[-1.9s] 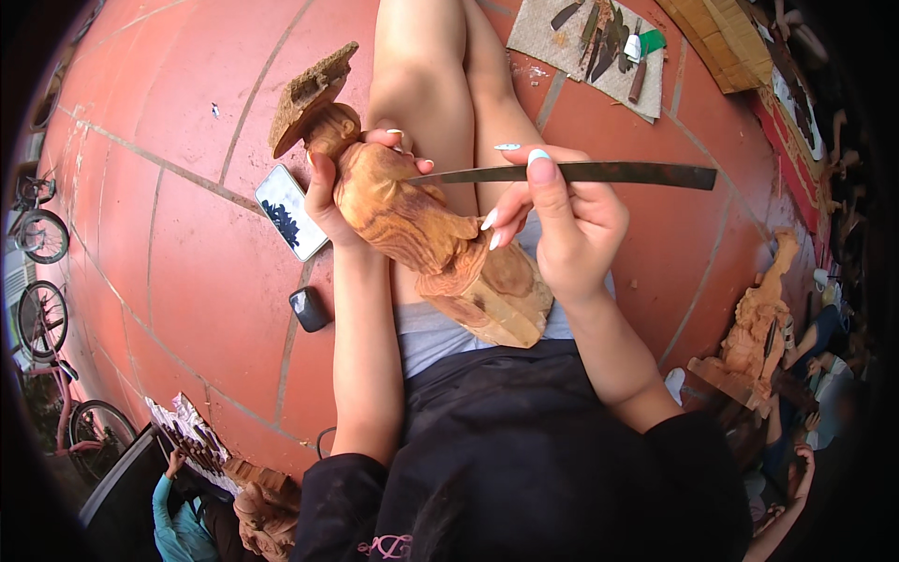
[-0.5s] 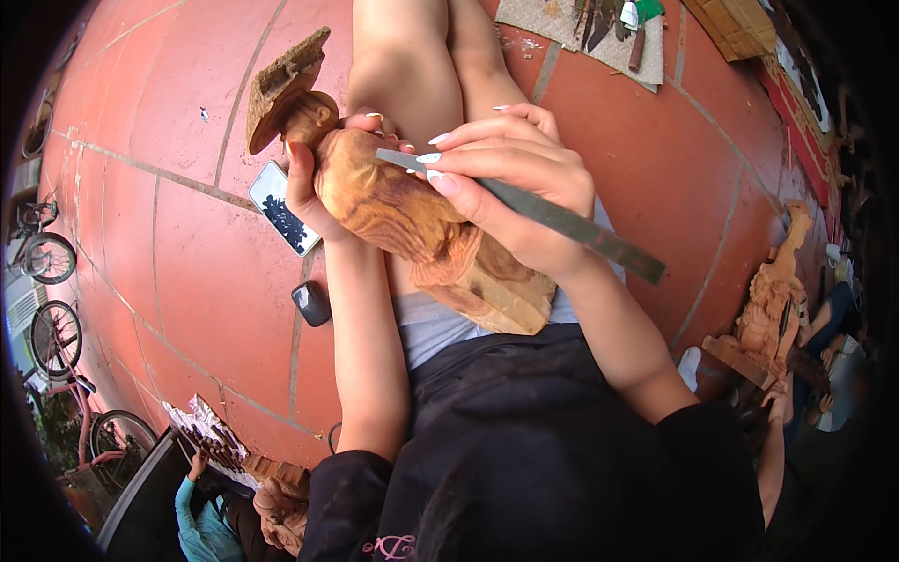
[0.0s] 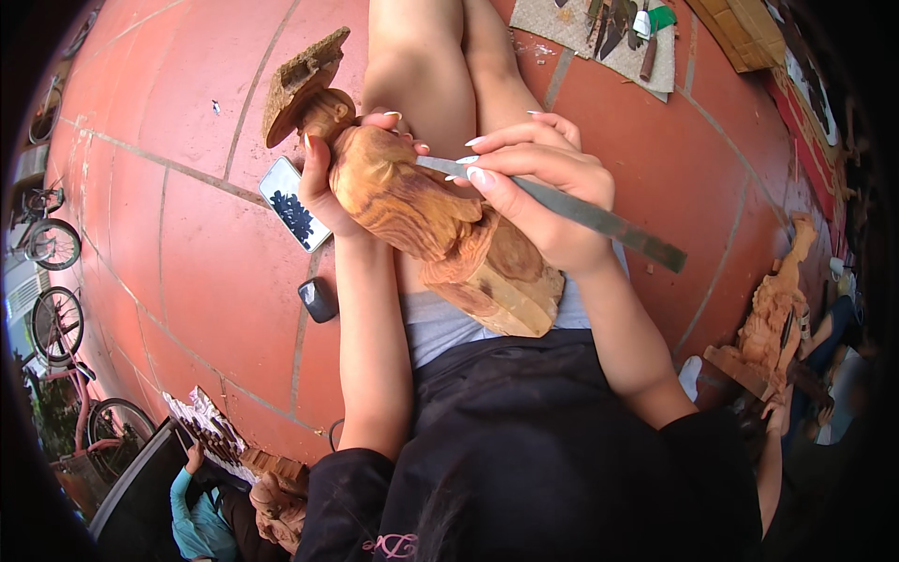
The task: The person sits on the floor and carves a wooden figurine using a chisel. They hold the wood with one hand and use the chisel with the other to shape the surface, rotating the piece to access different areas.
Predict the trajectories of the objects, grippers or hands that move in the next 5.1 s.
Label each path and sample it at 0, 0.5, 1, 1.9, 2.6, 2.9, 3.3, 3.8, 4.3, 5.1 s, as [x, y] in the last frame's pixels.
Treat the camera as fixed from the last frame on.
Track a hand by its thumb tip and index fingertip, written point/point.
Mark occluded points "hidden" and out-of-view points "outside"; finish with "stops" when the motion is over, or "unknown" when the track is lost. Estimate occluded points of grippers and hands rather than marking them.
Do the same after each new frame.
long flat metal chisel: [553, 201] [539, 201] [557, 212] [538, 214] [547, 220] [546, 210] [559, 202] [573, 201] [568, 197] [571, 182]
left hand: [295, 146]/[357, 107] [300, 143]/[357, 110] [295, 142]/[373, 110] [300, 141]/[368, 107] [297, 140]/[378, 112] [295, 141]/[375, 110] [290, 142]/[378, 110] stops
right hand: [476, 182]/[473, 173] [468, 181]/[464, 174] [472, 185]/[472, 177] [467, 190]/[466, 187] [472, 193]/[470, 187] [470, 192]/[472, 186] [479, 190]/[479, 184] [488, 196]/[486, 188] [492, 198]/[490, 187] [490, 184]/[489, 170]

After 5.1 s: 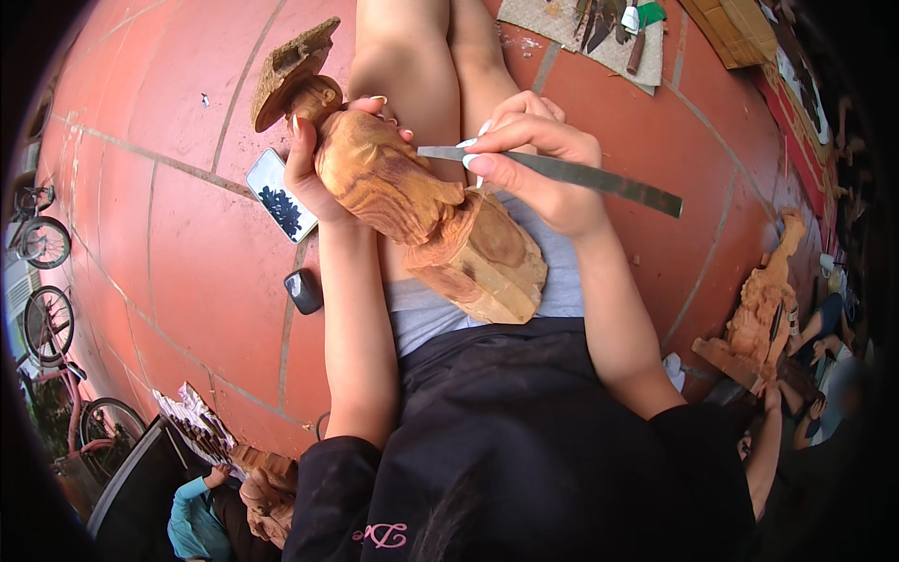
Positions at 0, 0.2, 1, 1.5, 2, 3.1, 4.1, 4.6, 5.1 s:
long flat metal chisel: [552, 167] [526, 161] [521, 186] [514, 187] [513, 189] [532, 194] [541, 190] [520, 183] [550, 183]
right hand: [471, 169]/[471, 156] [437, 162]/[433, 137] [437, 167]/[430, 154] [442, 166]/[434, 158] [440, 165]/[432, 156] [448, 166]/[445, 159] [454, 165]/[447, 157] [449, 164]/[440, 158] [462, 163]/[454, 151]

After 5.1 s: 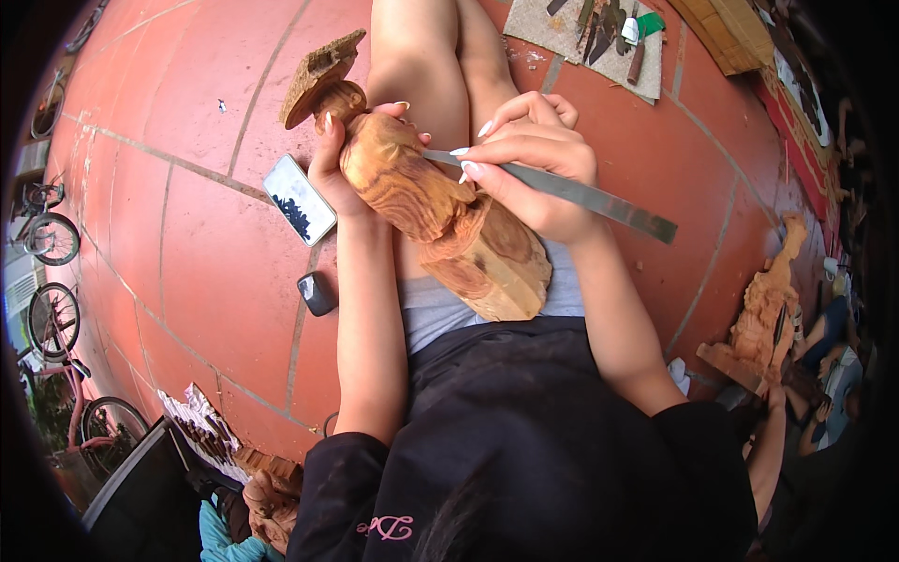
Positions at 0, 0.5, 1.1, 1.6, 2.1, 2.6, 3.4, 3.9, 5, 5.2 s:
carved wooden figurine: [427, 205] [422, 211] [421, 209] [421, 214] [419, 213] [418, 214] [415, 216] stops
long flat metal chisel: [552, 183] [531, 170] [531, 161] [550, 171] [534, 166] [531, 154] [526, 149] [535, 173] [556, 180] [544, 186]
left hand: [315, 121]/[392, 106] [303, 134]/[359, 103] [304, 136]/[356, 105] [301, 139]/[353, 107] [287, 147]/[367, 117] [288, 149]/[369, 118] [290, 152]/[362, 121] [273, 173]/[343, 138] [279, 168]/[346, 134] [284, 160]/[341, 124]
right hand: [472, 165]/[465, 153] [461, 168]/[454, 155] [461, 162]/[457, 154] [468, 164]/[461, 155] [459, 163]/[455, 156] [457, 151]/[448, 150] [456, 148]/[444, 147] [455, 161]/[450, 170] [462, 167]/[463, 183] [462, 168]/[461, 182]

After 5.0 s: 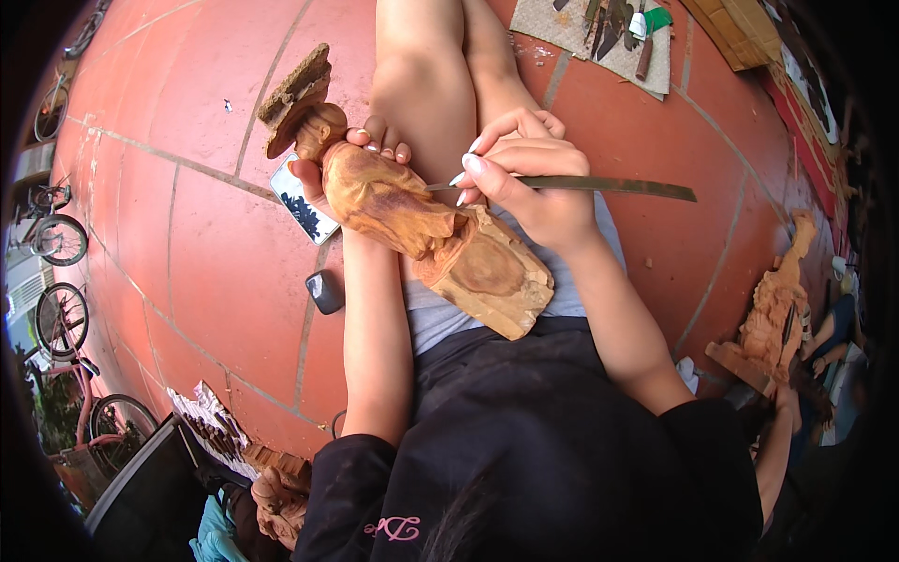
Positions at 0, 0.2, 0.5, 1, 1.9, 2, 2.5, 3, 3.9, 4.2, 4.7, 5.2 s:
carved wooden figurine: [414, 225] [415, 222] [426, 216] [426, 214] [425, 217] [424, 217] [421, 219] [419, 227] [398, 236] [398, 238] [391, 239] [418, 220]
long flat metal chisel: [562, 183] [549, 188] [562, 177] [553, 171] [552, 165] [560, 158] [549, 161] [543, 179] [548, 187] [543, 197] [530, 184] [559, 188]
left hand: [282, 171]/[348, 136] [287, 163]/[342, 126] [301, 144]/[367, 113] [307, 140]/[379, 112] [310, 145]/[358, 112] [308, 143]/[358, 110] [296, 150]/[372, 121] [289, 163]/[359, 128] [269, 198]/[323, 163] [269, 200]/[323, 167] [268, 198]/[318, 169] [288, 162]/[366, 131]
right hand: [465, 170]/[466, 186] [465, 171]/[465, 184] [472, 159]/[475, 173] [438, 159]/[448, 163] [458, 151]/[450, 155] [461, 149]/[451, 154] [451, 154]/[437, 159] [461, 170]/[452, 184] [445, 203]/[448, 208] [443, 207]/[443, 217] [446, 188]/[438, 208] [457, 168]/[456, 181]

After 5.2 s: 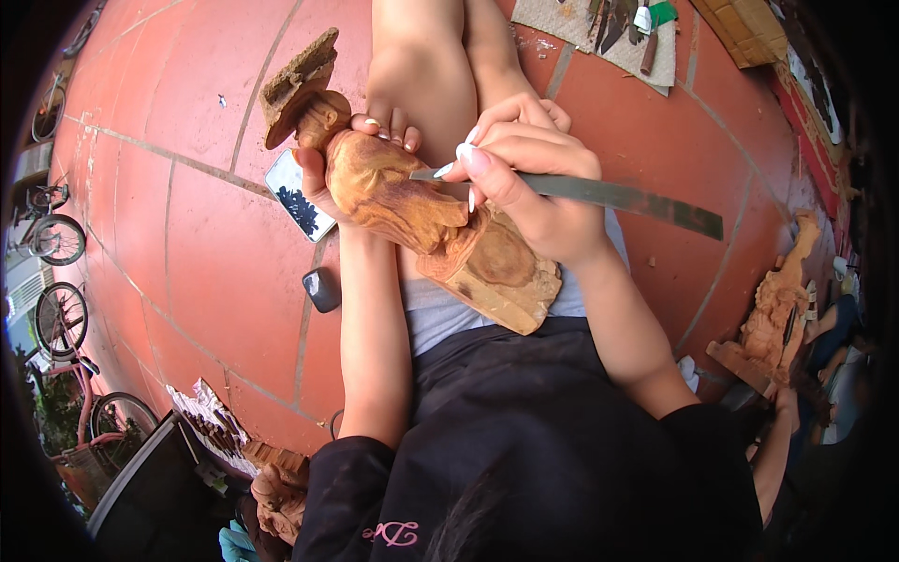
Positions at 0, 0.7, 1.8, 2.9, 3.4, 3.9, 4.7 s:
carved wooden figurine: [419, 219] [433, 205] [440, 195] [518, 203] [519, 204] [476, 185] [460, 208]
long flat metal chisel: [567, 188] [554, 189] [598, 83] [653, 69] [635, 50] [663, 112] [611, 202]
left hand: [283, 159]/[363, 126] [309, 121]/[402, 104] [317, 86]/[427, 77] [471, 79]/[534, 109] [468, 77]/[542, 105] [347, 85]/[483, 95] [375, 104]/[471, 109]
right hand: [460, 166]/[459, 179] [449, 160]/[447, 147] [521, 75]/[481, 55] [555, 117]/[551, 115] [558, 98]/[549, 101] [618, 112]/[622, 77] [484, 198]/[486, 154]

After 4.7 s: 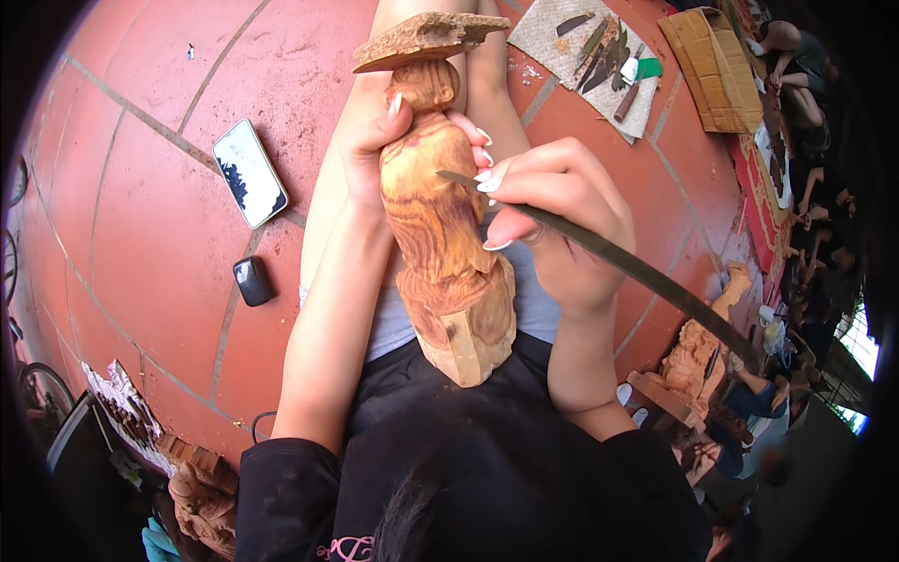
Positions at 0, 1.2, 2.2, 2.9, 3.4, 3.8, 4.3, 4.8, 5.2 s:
carved wooden figurine: [440, 225] [463, 224] [457, 225] [459, 223] [461, 221] [455, 223] [447, 222] [459, 207] [455, 159]
long flat metal chisel: [612, 253] [624, 278] [617, 273] [614, 273] [631, 255] [645, 249] [635, 262] [735, 180] [795, 313]
left hand: [379, 93]/[470, 124] [440, 84]/[504, 128] [419, 84]/[500, 129] [421, 83]/[499, 132] [429, 83]/[503, 130] [397, 82]/[497, 135] [351, 83]/[482, 139] [244, 184]/[508, 40] [388, 233]/[440, 49]
right hand: [487, 225]/[498, 180] [527, 193]/[521, 177] [524, 197]/[521, 181] [525, 200]/[527, 184] [533, 194]/[533, 176] [562, 196]/[566, 175] [538, 211]/[539, 187] [724, 234]/[769, 134] [798, 326]/[773, 257]

